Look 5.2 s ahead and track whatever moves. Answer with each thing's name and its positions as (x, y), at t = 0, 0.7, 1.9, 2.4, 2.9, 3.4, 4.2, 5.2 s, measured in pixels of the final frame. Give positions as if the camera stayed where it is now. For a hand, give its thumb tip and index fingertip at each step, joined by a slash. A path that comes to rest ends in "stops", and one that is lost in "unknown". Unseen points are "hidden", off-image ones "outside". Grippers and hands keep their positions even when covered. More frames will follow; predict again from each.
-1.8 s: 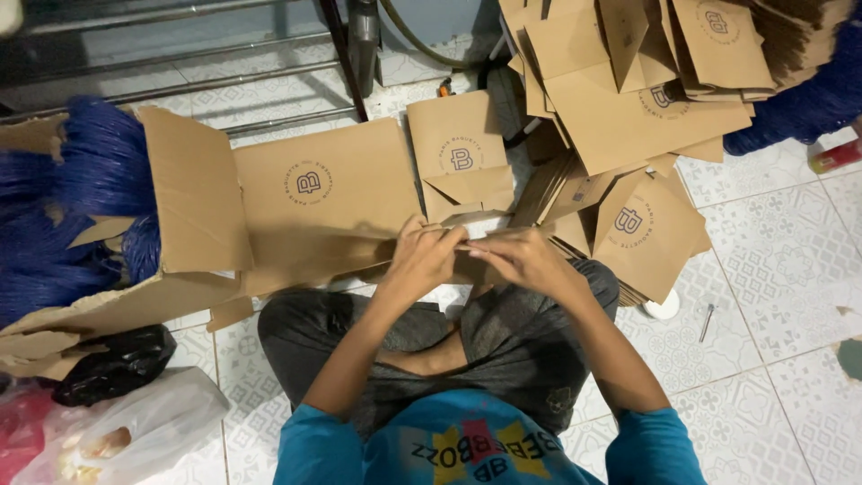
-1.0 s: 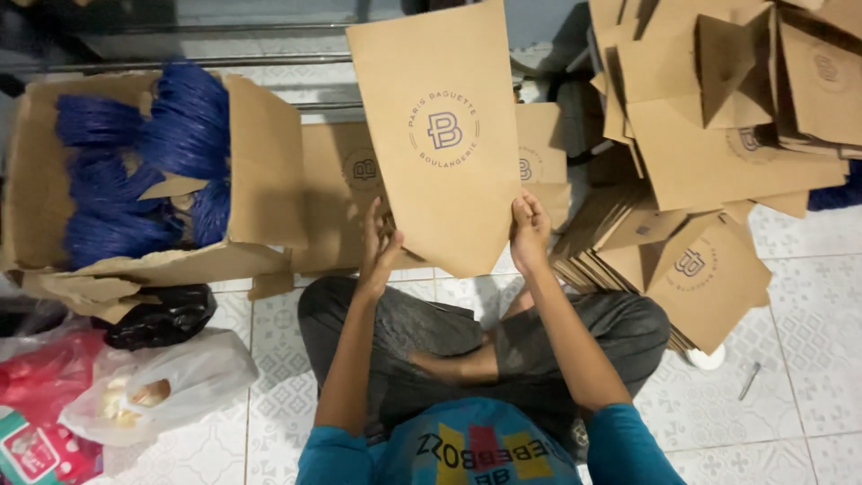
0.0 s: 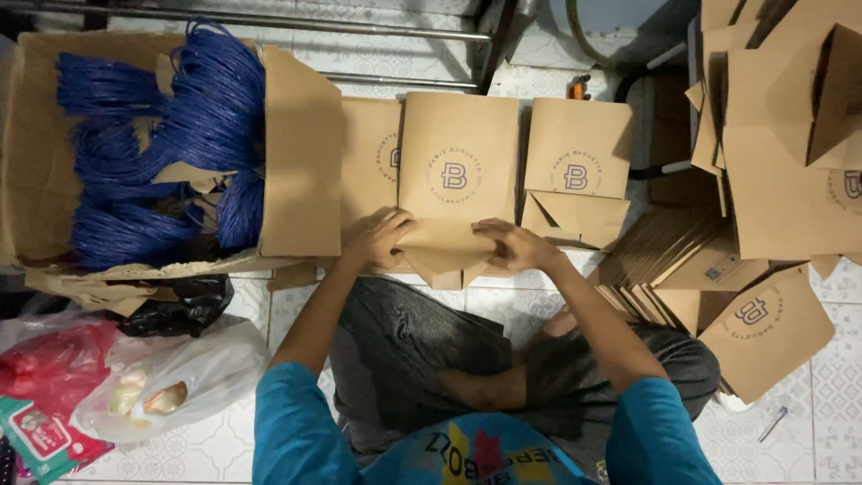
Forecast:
brown paper bag with logo: (457, 186) (454, 201) (450, 200) (451, 199) (454, 200) (449, 203) (440, 198) (433, 173)
left hand: (404, 255)/(418, 228) (424, 217)/(424, 208) (428, 204)/(418, 187) (415, 201)/(418, 182) (417, 206)/(420, 201) (410, 243)/(421, 232) (407, 216)/(401, 205) (413, 242)/(404, 229)
right hand: (487, 262)/(472, 231) (479, 223)/(476, 200) (458, 208)/(462, 179) (484, 208)/(468, 176) (475, 209)/(469, 197) (426, 246)/(421, 215) (459, 223)/(466, 207) (456, 242)/(457, 227)

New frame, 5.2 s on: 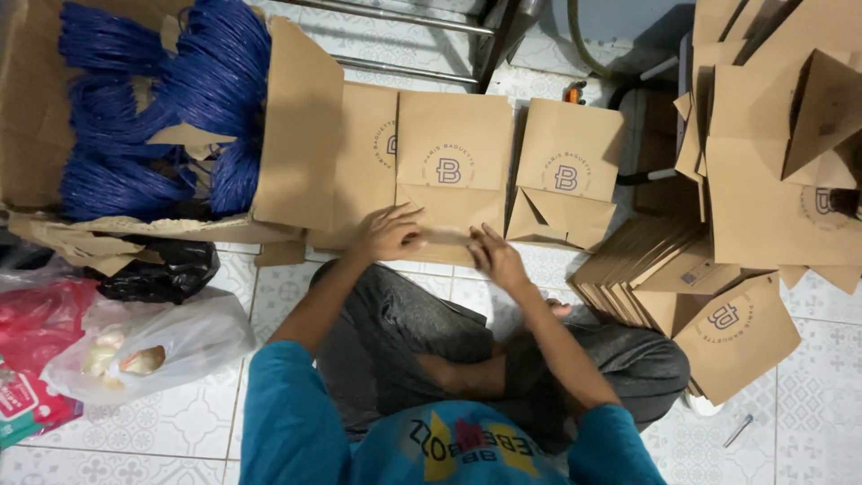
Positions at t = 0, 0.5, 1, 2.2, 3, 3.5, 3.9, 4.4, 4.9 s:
brown paper bag with logo: (451, 178) (452, 181) (450, 180) (431, 177) (433, 174) (510, 134) (553, 178) (575, 174) (562, 173)
left hand: (427, 245)/(418, 232) (424, 239)/(433, 227) (405, 241)/(423, 226) (510, 248)/(515, 230) (421, 223)/(379, 189) (483, 205)/(426, 160) (515, 230)/(505, 184) (525, 224)/(520, 189) (518, 245)/(507, 206)
right hand: (469, 248)/(470, 233) (437, 247)/(458, 192) (475, 257)/(471, 211) (535, 248)/(547, 213) (532, 233)/(560, 212) (533, 227)/(573, 218) (554, 228)/(604, 233) (584, 230)/(581, 214) (530, 239)/(550, 219)

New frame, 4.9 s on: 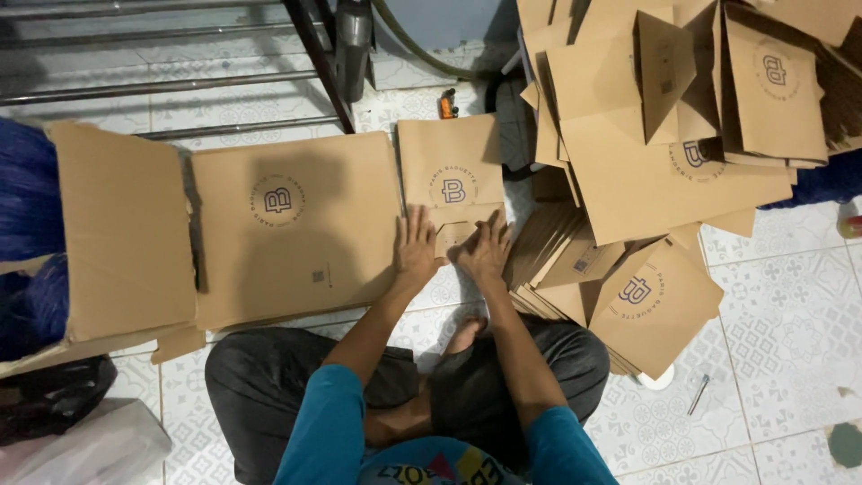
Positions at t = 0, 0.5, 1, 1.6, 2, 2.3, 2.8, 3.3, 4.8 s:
brown paper bag with logo: (453, 189) (426, 182) stops
brown paper bag with logo: (296, 228) (296, 228) (296, 228) (284, 221) (289, 216) (280, 214) (271, 214) (292, 210) (403, 220)
left hand: (452, 260)/(432, 223) (442, 260)/(447, 249) (401, 286)/(398, 270) (270, 252)/(234, 246) (274, 258)/(246, 242) (257, 259)/(230, 253) (233, 248)/(236, 247) (274, 246)/(238, 242) (300, 228)/(293, 219)
right hand: (462, 250)/(476, 226) (444, 253)/(448, 238) (429, 258)/(453, 220) (404, 231)/(420, 220) (404, 226)/(422, 213) (403, 222)/(417, 211) (405, 212)/(407, 205) (422, 226)/(420, 212) (540, 226)/(541, 223)

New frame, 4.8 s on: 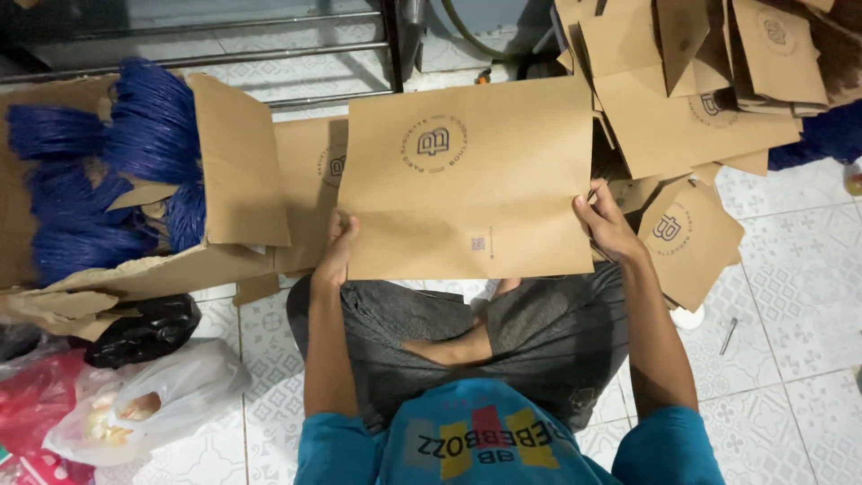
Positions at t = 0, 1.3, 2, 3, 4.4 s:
brown paper bag with logo: (466, 181) (399, 199) (390, 201) (390, 201) (365, 229)
left hand: (351, 211)/(340, 206) (336, 260)/(311, 247) (330, 268)/(314, 255) (401, 253)/(398, 258) (309, 301)/(325, 290)
right hand: (581, 198)/(581, 196) (487, 226)/(504, 194) (405, 263)/(396, 246) (407, 256)/(403, 252) (440, 271)/(428, 265)

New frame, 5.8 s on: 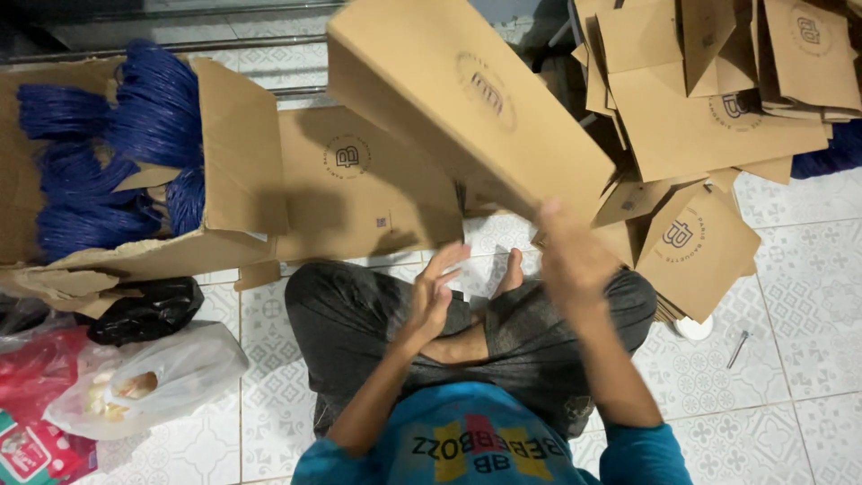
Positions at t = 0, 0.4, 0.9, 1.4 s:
brown paper bag with logo: (471, 108) (451, 227) (400, 250) (394, 231)
left hand: (446, 291)/(460, 245) (414, 255)/(408, 245) (357, 266)/(345, 242) (355, 265)/(353, 245)
right hand: (553, 223)/(542, 207) (420, 297)/(417, 283) (451, 239)/(454, 218) (484, 206)/(476, 220)

